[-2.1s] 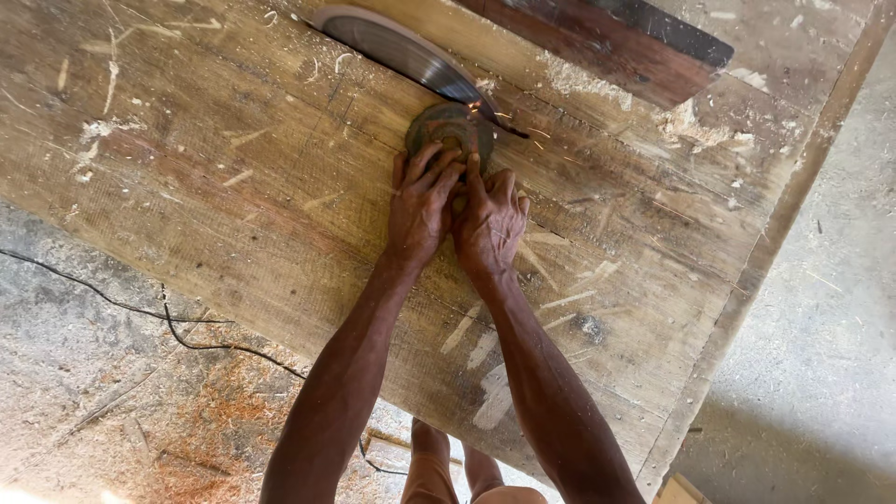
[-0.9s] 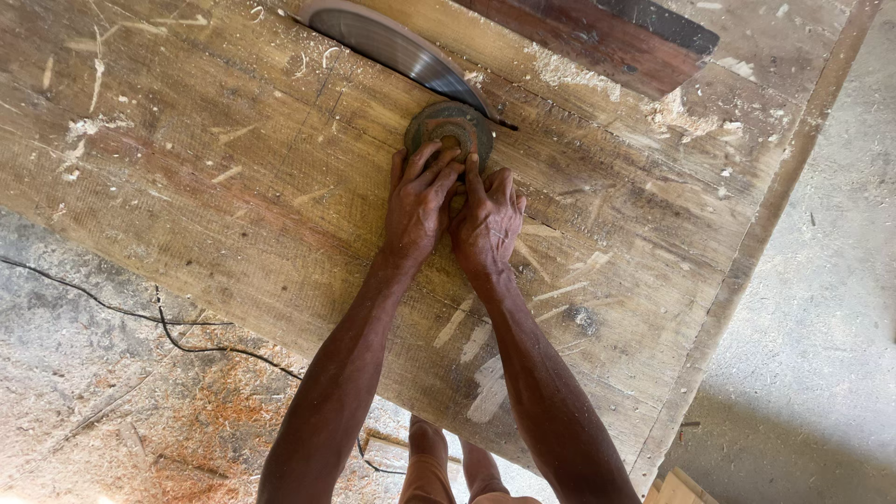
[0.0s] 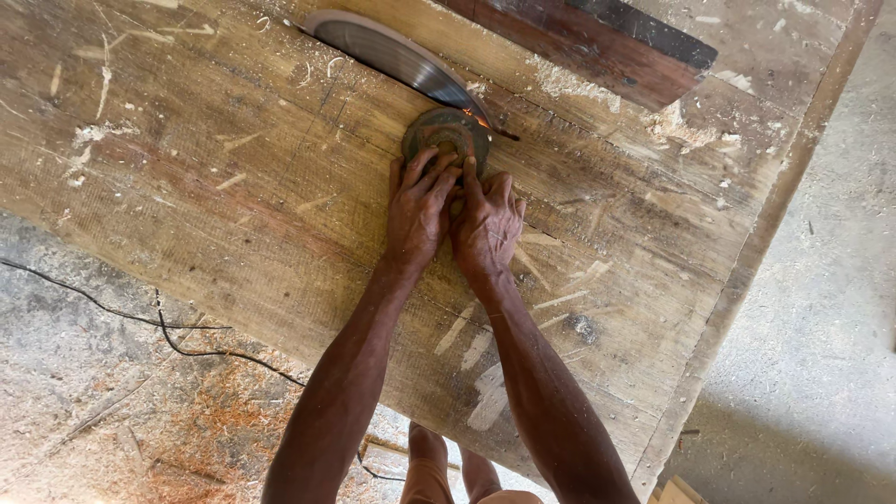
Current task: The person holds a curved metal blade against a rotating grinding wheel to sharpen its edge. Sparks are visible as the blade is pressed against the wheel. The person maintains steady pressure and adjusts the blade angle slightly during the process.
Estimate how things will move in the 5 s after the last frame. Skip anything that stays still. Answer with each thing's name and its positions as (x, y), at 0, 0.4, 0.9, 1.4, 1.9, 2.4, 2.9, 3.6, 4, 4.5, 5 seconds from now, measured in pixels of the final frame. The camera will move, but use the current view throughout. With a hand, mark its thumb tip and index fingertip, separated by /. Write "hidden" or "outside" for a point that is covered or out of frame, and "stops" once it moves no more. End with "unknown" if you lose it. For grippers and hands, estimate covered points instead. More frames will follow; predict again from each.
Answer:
round dark grinding disc: (447, 147) (439, 144) (424, 135) (404, 125) (389, 116) (393, 117) (391, 118) (430, 139) (439, 145) (440, 144) (456, 154)
left hand: (458, 181)/(458, 161) (453, 174)/(452, 156) (438, 167)/(436, 145) (422, 155)/(419, 138) (413, 147)/(406, 129) (408, 149)/(406, 130) (407, 150)/(405, 131) (443, 173)/(444, 152) (447, 181)/(451, 162) (448, 178)/(452, 157) (463, 194)/(470, 175)
right hand: (463, 195)/(473, 162) (460, 183)/(467, 154) (444, 179)/(454, 148) (428, 171)/(438, 137) (411, 165)/(421, 128) (419, 160)/(425, 128) (416, 164)/(424, 127) (451, 182)/(461, 151) (456, 188)/(466, 156) (457, 190)/(469, 157) (473, 201)/(484, 173)

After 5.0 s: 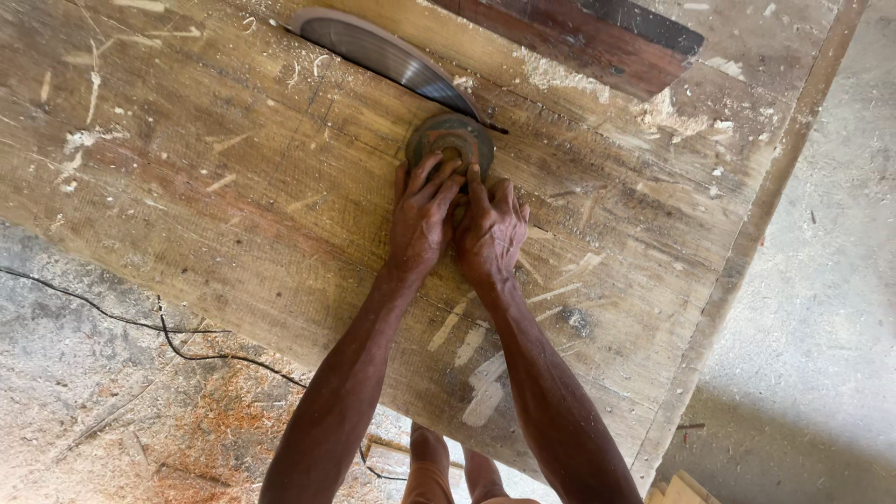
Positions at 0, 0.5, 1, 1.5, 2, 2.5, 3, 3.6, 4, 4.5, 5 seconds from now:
round dark grinding disc: (449, 151) (453, 152) (455, 153) (456, 153) (454, 153) (443, 148) (434, 143) (421, 135) (411, 131) (401, 127) (393, 124)
left hand: (457, 191)/(463, 171) (442, 195)/(459, 173) (456, 200)/(461, 170) (448, 194)/(462, 172) (452, 195)/(462, 170) (441, 186)/(456, 164) (437, 183)/(446, 159) (429, 172)/(434, 148) (413, 171)/(424, 145) (414, 162)/(416, 141) (403, 159)/(406, 136)
right hand: (467, 197)/(478, 169) (478, 199)/(476, 168) (469, 200)/(476, 169) (471, 197)/(475, 169) (469, 195)/(474, 168) (459, 187)/(464, 161) (445, 182)/(454, 156) (438, 176)/(442, 148) (424, 170)/(433, 145) (414, 167)/(426, 142) (406, 165)/(416, 134)

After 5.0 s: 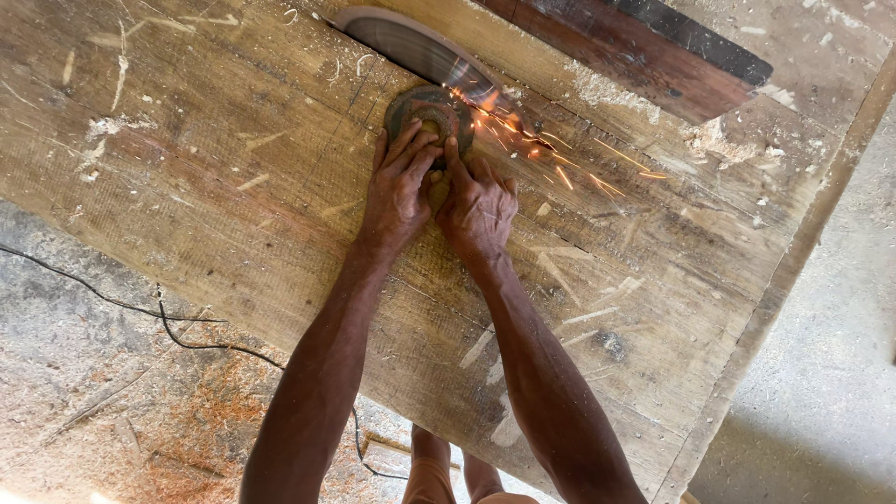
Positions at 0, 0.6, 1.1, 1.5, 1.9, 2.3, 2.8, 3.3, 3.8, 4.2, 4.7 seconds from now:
round dark grinding disc: (430, 127) (486, 161) (488, 162) (494, 164) (496, 166) (499, 169) (495, 166) (486, 159) (478, 154) (460, 146) (446, 137)
left hand: (438, 167)/(444, 142) (489, 206)/(499, 177) (494, 208)/(501, 179) (489, 213)/(504, 188) (493, 211)/(507, 190) (492, 208)/(508, 189) (498, 211)/(506, 185) (483, 204)/(494, 180) (478, 198)/(486, 176) (467, 185)/(472, 163) (448, 183)/(460, 157)
right hand: (440, 173)/(453, 140) (497, 210)/(507, 179) (494, 212)/(512, 181) (499, 215)/(516, 185) (498, 216)/(516, 185) (503, 217)/(519, 187) (497, 214)/(515, 185) (491, 208)/(507, 176) (486, 203)/(497, 170) (468, 191)/(480, 162) (454, 186)/(467, 155)

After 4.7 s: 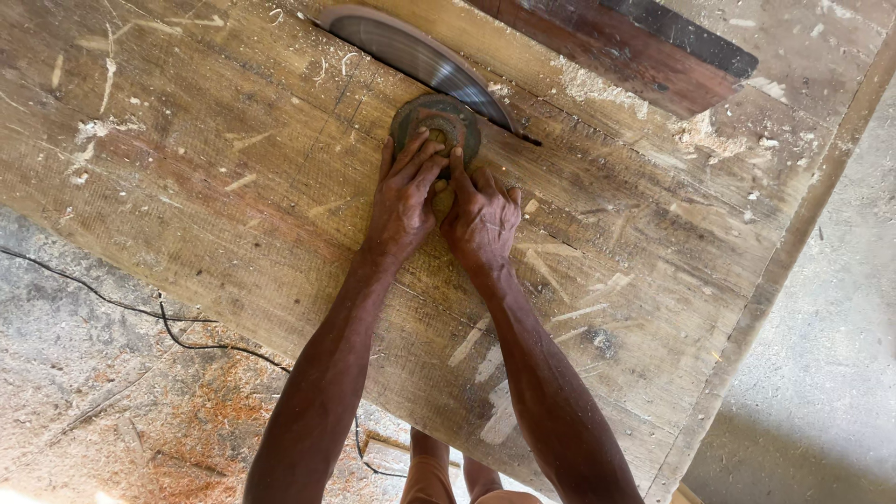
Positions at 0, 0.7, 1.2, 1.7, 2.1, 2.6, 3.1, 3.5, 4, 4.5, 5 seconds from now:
round dark grinding disc: (435, 134) (422, 129) (411, 123) (434, 135) (437, 137) (427, 132) (434, 135) (428, 130) (435, 136) (437, 138) (424, 132)
left hand: (439, 180)/(449, 154) (428, 173)/(436, 147) (421, 164)/(426, 144) (440, 173)/(446, 152) (437, 180)/(450, 158) (436, 169)/(442, 150) (441, 172)/(450, 149) (436, 169)/(442, 148) (442, 171)/(451, 152) (444, 180)/(451, 155) (434, 170)/(440, 150)
right hand: (444, 183)/(457, 152) (431, 177)/(446, 147) (418, 176)/(435, 140) (439, 182)/(452, 148) (444, 183)/(457, 154) (437, 180)/(450, 150) (443, 178)/(456, 150) (438, 179)/(450, 148) (442, 182)/(456, 154) (446, 188)/(460, 154) (436, 176)/(447, 145)

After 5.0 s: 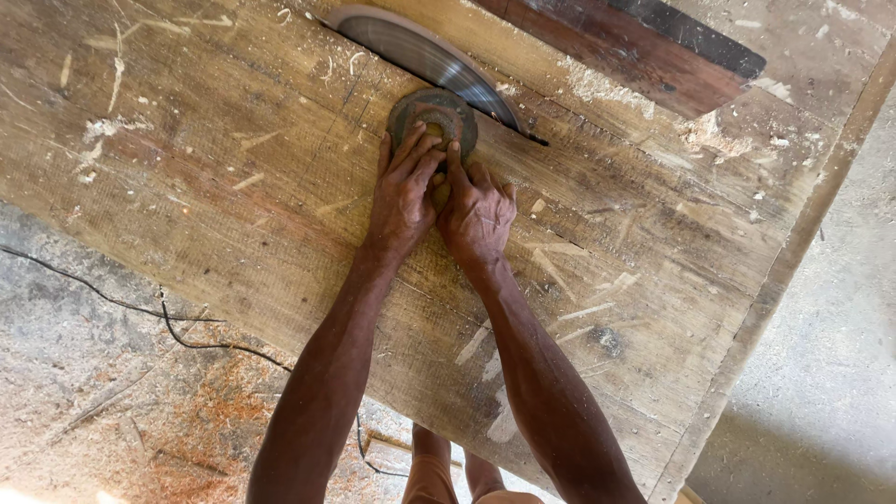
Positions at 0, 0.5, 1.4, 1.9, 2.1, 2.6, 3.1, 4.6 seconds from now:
round dark grinding disc: (431, 130) (452, 144) (440, 133) (426, 125) (418, 120) (404, 116) (462, 149) (450, 140)
left hand: (442, 168)/(448, 149) (468, 180)/(473, 157) (449, 171)/(456, 151) (435, 161)/(441, 142) (430, 160)/(434, 141) (418, 149)/(420, 134) (475, 188)/(477, 163) (465, 176)/(465, 155)
right hand: (443, 175)/(455, 143) (460, 186)/(473, 156) (449, 180)/(464, 149) (434, 172)/(449, 140) (431, 174)/(443, 138) (417, 160)/(430, 128) (473, 196)/(485, 163) (466, 191)/(474, 157)

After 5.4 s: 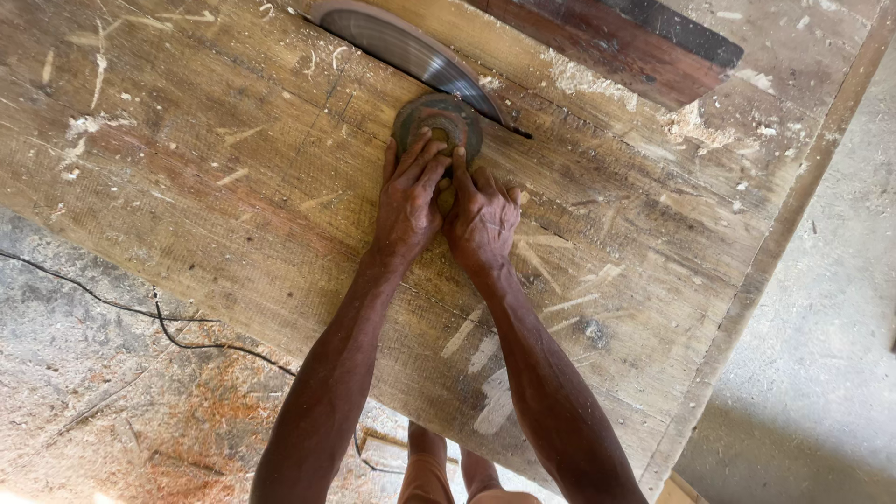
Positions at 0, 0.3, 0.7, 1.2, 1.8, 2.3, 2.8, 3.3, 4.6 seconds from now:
round dark grinding disc: (437, 133) (431, 131) (447, 140) (434, 133) (423, 129) (439, 138) (439, 138) (444, 140) (455, 145)
left hand: (449, 172)/(451, 150) (443, 169)/(447, 149) (446, 182)/(461, 159) (444, 172)/(449, 150) (434, 167)/(438, 148) (445, 172)/(453, 152) (447, 176)/(453, 157) (457, 176)/(458, 154) (459, 184)/(467, 163)

